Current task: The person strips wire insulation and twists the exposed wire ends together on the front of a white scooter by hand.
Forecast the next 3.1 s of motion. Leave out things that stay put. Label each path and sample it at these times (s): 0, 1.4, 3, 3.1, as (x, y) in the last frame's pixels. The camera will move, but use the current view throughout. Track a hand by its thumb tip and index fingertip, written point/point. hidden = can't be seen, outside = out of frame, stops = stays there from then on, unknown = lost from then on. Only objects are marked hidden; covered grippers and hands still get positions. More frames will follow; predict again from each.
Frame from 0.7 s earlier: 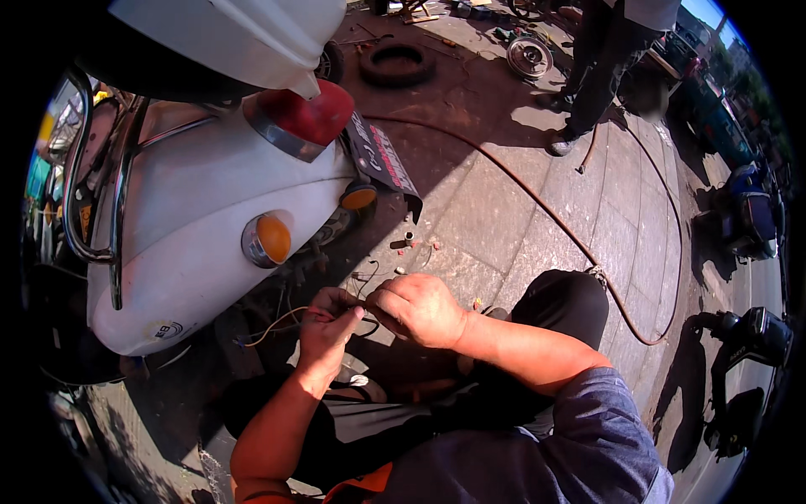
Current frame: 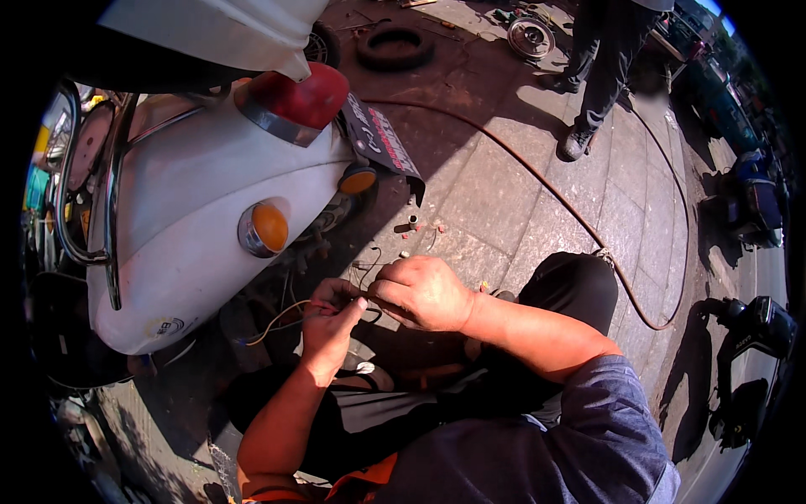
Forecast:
bundle of yellow, red and black wires: (317, 305) (327, 304) (342, 297) (344, 298)
right hand: (384, 302)/(378, 290) (368, 296)/(366, 298) (369, 280)/(370, 285) (370, 281)/(370, 286)

